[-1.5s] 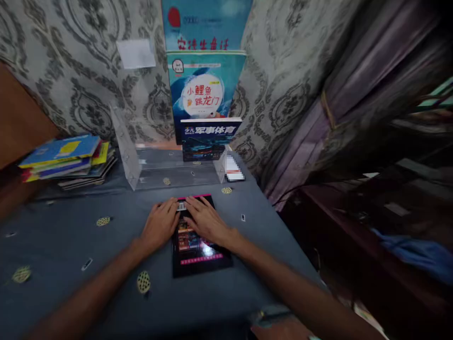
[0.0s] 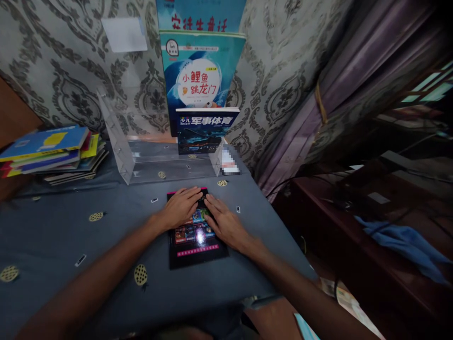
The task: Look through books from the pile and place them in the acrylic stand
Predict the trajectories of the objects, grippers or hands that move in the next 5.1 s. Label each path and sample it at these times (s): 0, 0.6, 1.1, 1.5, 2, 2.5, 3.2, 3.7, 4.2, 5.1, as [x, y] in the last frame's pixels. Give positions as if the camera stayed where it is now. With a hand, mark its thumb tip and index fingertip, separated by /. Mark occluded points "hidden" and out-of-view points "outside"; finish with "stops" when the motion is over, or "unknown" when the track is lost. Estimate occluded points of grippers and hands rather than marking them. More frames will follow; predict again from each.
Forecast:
small black and purple book with pink trim: [195, 227] [185, 232] [184, 226] [184, 230] [178, 227] [183, 229] [178, 226] [176, 225] stops
left hand: [197, 203]/[204, 195] [186, 206]/[194, 199] [184, 210]/[196, 201] [185, 207]/[193, 199] [184, 204]/[194, 199] [182, 204]/[190, 196] [180, 203]/[188, 197] [183, 207]/[193, 202] [185, 235]/[200, 230] [199, 263]/[200, 254]
right hand: [206, 215]/[200, 199] [195, 205]/[189, 192] [200, 209]/[192, 193] [196, 210]/[190, 197] [194, 227]/[190, 214] [193, 196]/[184, 189] [194, 201]/[185, 193] [194, 202]/[186, 193] [190, 204]/[187, 193] [206, 254]/[195, 241]

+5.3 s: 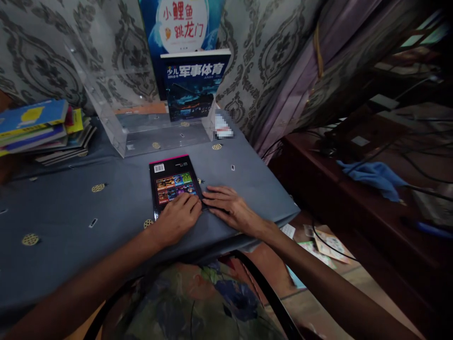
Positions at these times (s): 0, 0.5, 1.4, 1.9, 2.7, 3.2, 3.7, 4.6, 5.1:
small black and purple book with pink trim: [176, 186] [177, 186] [175, 184] [173, 187] [178, 184] [177, 223] [178, 231] [167, 187] [165, 187]
left hand: [200, 211]/[199, 207] [199, 205]/[198, 207] [182, 225]/[194, 210] [153, 234]/[165, 221] [168, 185]/[165, 168] [164, 227]/[166, 200] [157, 196]/[156, 179] [80, 198]/[69, 191] [142, 178]/[143, 167]
right hand: [210, 209]/[199, 204] [212, 204]/[198, 197] [215, 211]/[200, 209] [213, 209]/[198, 207] [178, 169]/[175, 158] [195, 234]/[183, 204] [207, 239]/[179, 230] [165, 167]/[174, 171] [174, 160]/[176, 163]

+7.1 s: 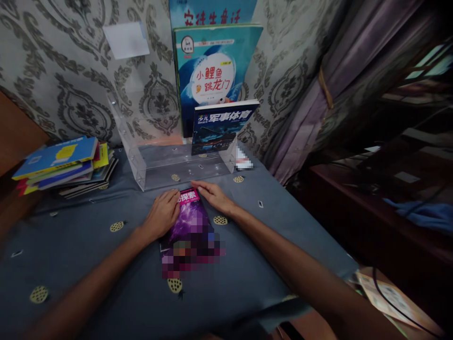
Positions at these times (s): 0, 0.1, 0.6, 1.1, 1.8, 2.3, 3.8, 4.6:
small black and purple book with pink trim: [188, 226] [188, 227] [186, 228] [186, 230] [183, 229] [185, 229] [176, 222] [177, 223]
left hand: [178, 203]/[184, 195] [178, 203]/[184, 195] [185, 199]/[194, 190] [185, 200]/[197, 192] [187, 203]/[200, 197] [199, 217]/[201, 203] [203, 253]/[206, 239] [198, 248]/[203, 240]
right hand: [196, 187]/[188, 181] [197, 187]/[188, 181] [201, 196]/[191, 189] [199, 206]/[190, 199] [202, 201]/[192, 201] [203, 200]/[194, 197] [212, 231]/[197, 225] [213, 240]/[201, 238]

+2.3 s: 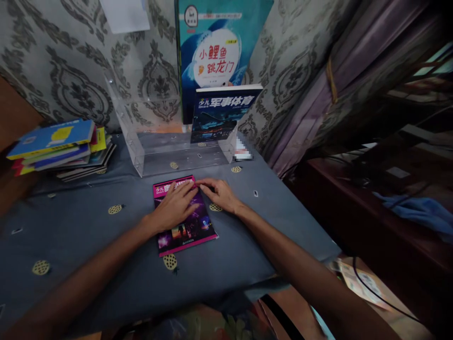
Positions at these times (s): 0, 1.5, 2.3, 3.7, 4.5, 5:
small black and purple book with pink trim: [182, 213] [173, 206] stops
left hand: [196, 203]/[198, 189] [198, 234]/[201, 222] [193, 230]/[198, 223] [150, 267]/[160, 244] [177, 263]/[186, 237] [192, 222]/[198, 203]
right hand: [200, 186]/[191, 183] [207, 215]/[193, 209] [208, 223]/[196, 220] [176, 268]/[164, 248] [200, 268]/[190, 235] [202, 271]/[193, 236]

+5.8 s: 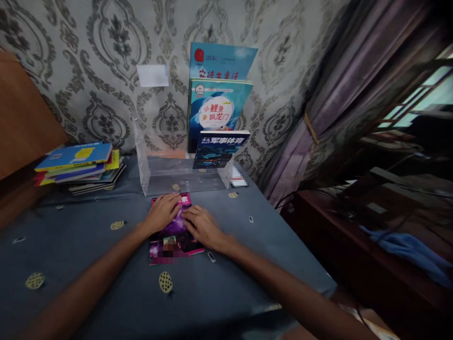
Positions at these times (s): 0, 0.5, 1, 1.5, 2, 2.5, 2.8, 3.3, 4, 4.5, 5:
small black and purple book with pink trim: [175, 228] [174, 228] [185, 234] [182, 234] [168, 244] stops
left hand: [179, 205]/[183, 198] [178, 205]/[181, 197] [181, 208]/[182, 201] [180, 206]/[185, 202] [188, 213]/[183, 209] [194, 225]/[189, 225] [191, 221]/[187, 225] [189, 218]/[184, 226] [184, 228]/[183, 214] [181, 220]/[183, 210] [183, 235]/[196, 229]
right hand: [182, 222]/[178, 218] [184, 206]/[180, 198] [187, 209]/[181, 203] [193, 207]/[188, 202] [190, 214]/[190, 218] [202, 201]/[198, 205] [203, 199]/[199, 203] [203, 198]/[199, 202] [194, 213]/[189, 214] [195, 207]/[192, 212] [196, 208]/[193, 213]

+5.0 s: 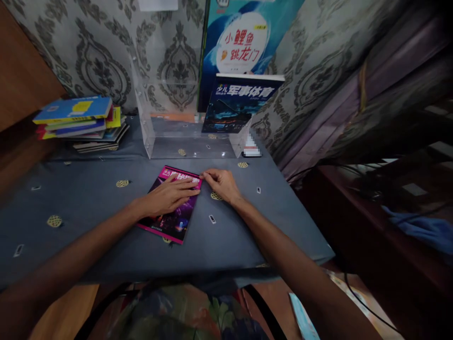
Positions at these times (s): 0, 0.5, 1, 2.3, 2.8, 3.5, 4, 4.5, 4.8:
small black and purple book with pink trim: [172, 203] [170, 207] [158, 245] [179, 201] [176, 206] [175, 204] [176, 203] [167, 192] [168, 193]
left hand: [187, 198]/[200, 194] [187, 208]/[197, 200] [172, 299]/[194, 250] [194, 172]/[188, 170] [190, 207]/[192, 192] [187, 212]/[193, 197] [187, 212]/[191, 195] [175, 202]/[185, 187] [184, 179]/[187, 170]
right hand: [203, 173]/[199, 178] [194, 188]/[192, 189] [192, 241]/[189, 220] [200, 216]/[202, 208] [199, 218]/[200, 204] [197, 201]/[187, 192] [192, 185]/[188, 174] [193, 184]/[192, 173] [195, 182]/[191, 173]

